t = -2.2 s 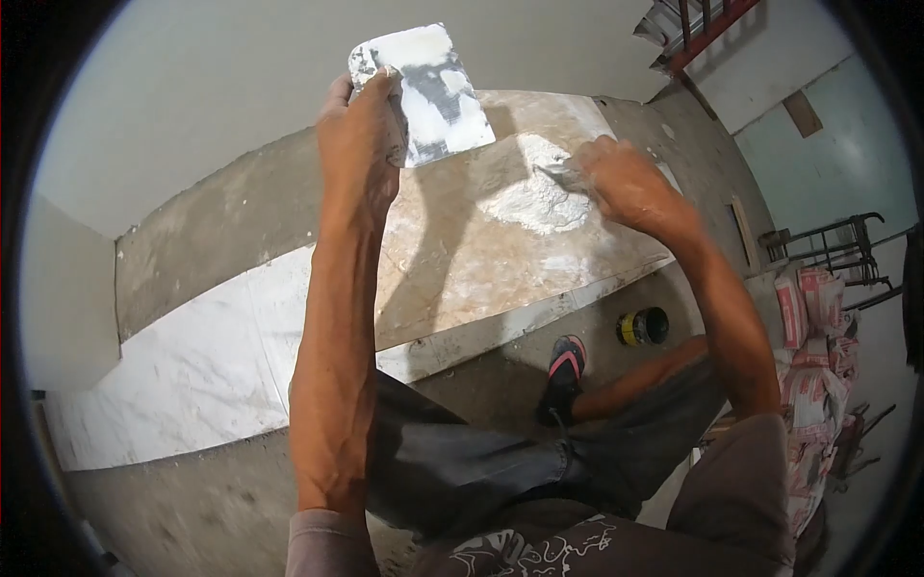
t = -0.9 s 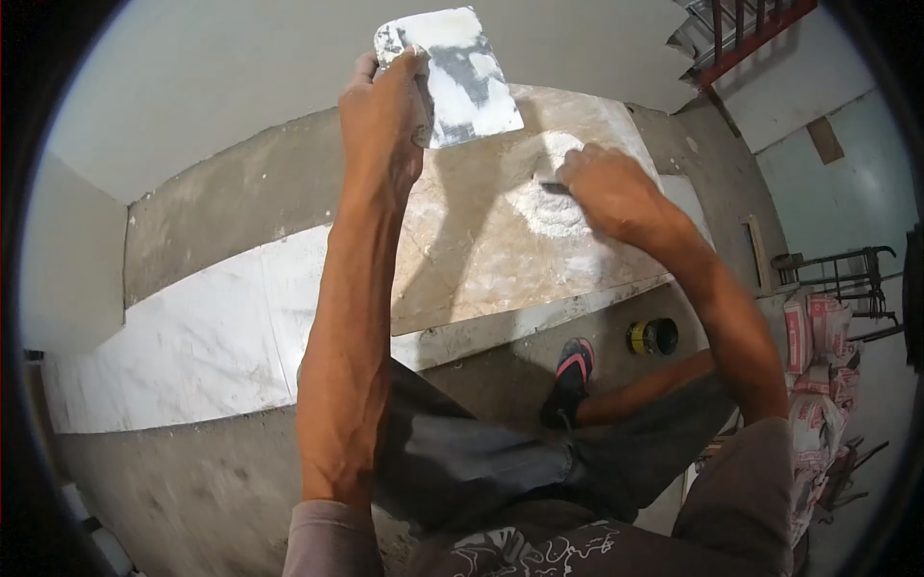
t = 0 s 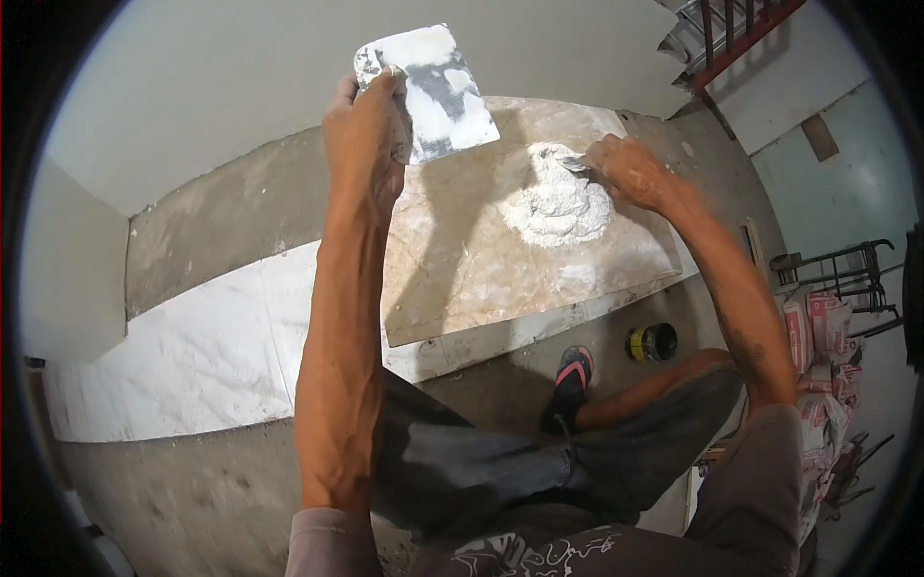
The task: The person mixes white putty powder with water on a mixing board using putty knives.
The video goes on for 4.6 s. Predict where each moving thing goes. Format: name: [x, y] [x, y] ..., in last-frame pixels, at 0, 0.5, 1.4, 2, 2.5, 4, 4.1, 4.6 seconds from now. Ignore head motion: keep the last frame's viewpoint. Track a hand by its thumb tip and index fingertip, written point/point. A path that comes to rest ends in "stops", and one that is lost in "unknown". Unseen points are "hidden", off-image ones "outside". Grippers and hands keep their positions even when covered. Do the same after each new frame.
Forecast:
dark steel scraper blade: [576, 166] [589, 150] [590, 191] [578, 198] [557, 188] [583, 149] [589, 163] [614, 211]
right hand: [608, 168]/[596, 165] [628, 165]/[605, 147] [626, 196]/[610, 188] [607, 199]/[592, 190] [579, 183]/[571, 180] [604, 158]/[599, 150] [612, 163]/[604, 158] [599, 186]/[617, 180]

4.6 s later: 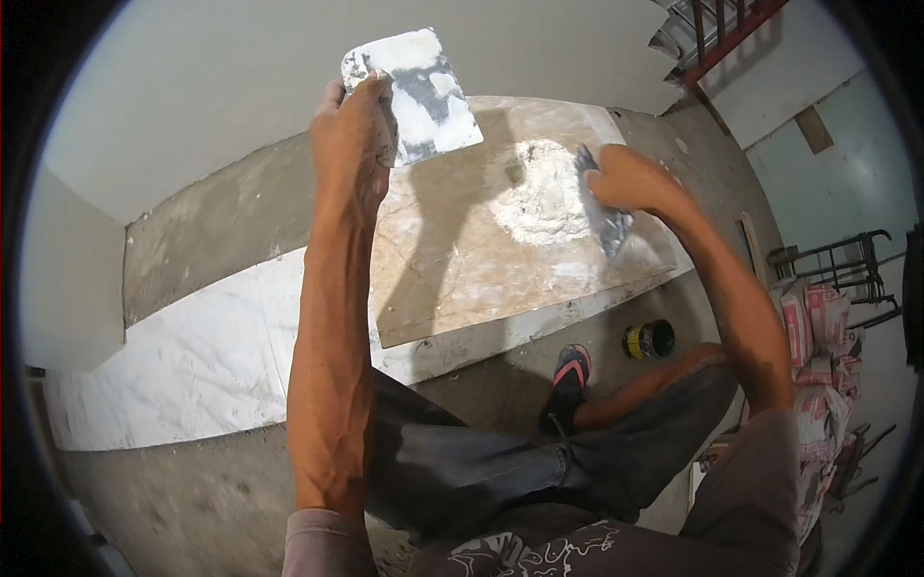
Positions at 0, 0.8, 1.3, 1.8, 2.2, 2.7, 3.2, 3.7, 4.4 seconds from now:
dark steel scraper blade: [603, 205] [589, 193] [601, 183] [588, 168] [570, 182] [579, 175] [584, 200] [601, 206] [581, 167]
right hand: [588, 179]/[606, 173] [619, 197]/[608, 190] [633, 187]/[620, 181] [620, 177]/[607, 168] [606, 185]/[590, 180] [582, 208]/[569, 197] [620, 209]/[604, 198] [635, 209]/[619, 205] [577, 190]/[574, 185]

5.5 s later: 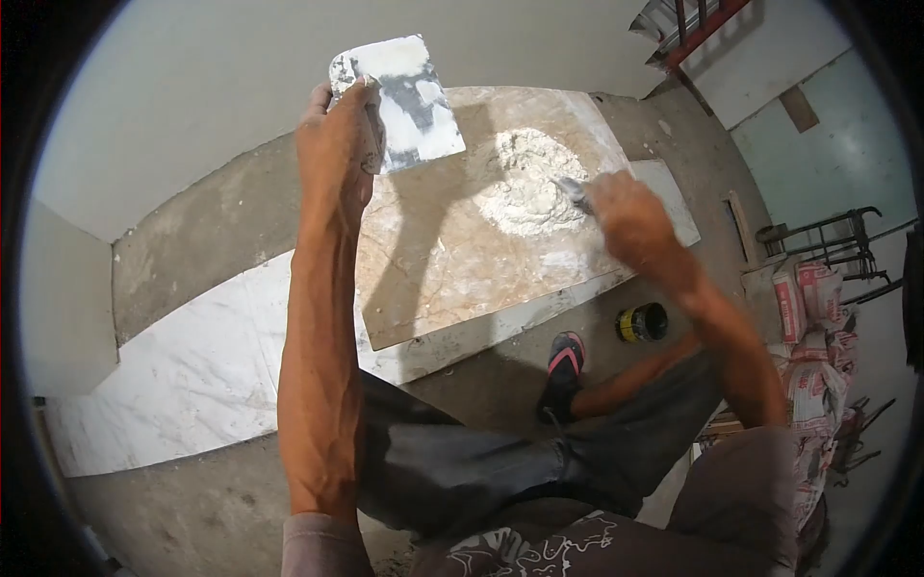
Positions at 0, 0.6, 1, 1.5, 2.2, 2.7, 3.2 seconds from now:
putty-coated wide scraper blade: [400, 104] [422, 115] [439, 123] [529, 157] [563, 141] [516, 143] [582, 146]
dark steel scraper blade: [575, 193] [620, 234] [592, 243] [573, 215] [627, 202] [611, 200] [598, 183]
left hand: [363, 83]/[364, 79] [392, 82]/[385, 74] [424, 90]/[418, 79] [523, 136]/[512, 114] [559, 142]/[549, 123] [508, 117]/[503, 102] [582, 137]/[570, 119]
right hand: [604, 205]/[596, 197] [627, 214]/[632, 224] [607, 219]/[602, 229] [584, 189]/[585, 203] [645, 190]/[640, 194] [614, 181]/[614, 190] [600, 160]/[596, 173]

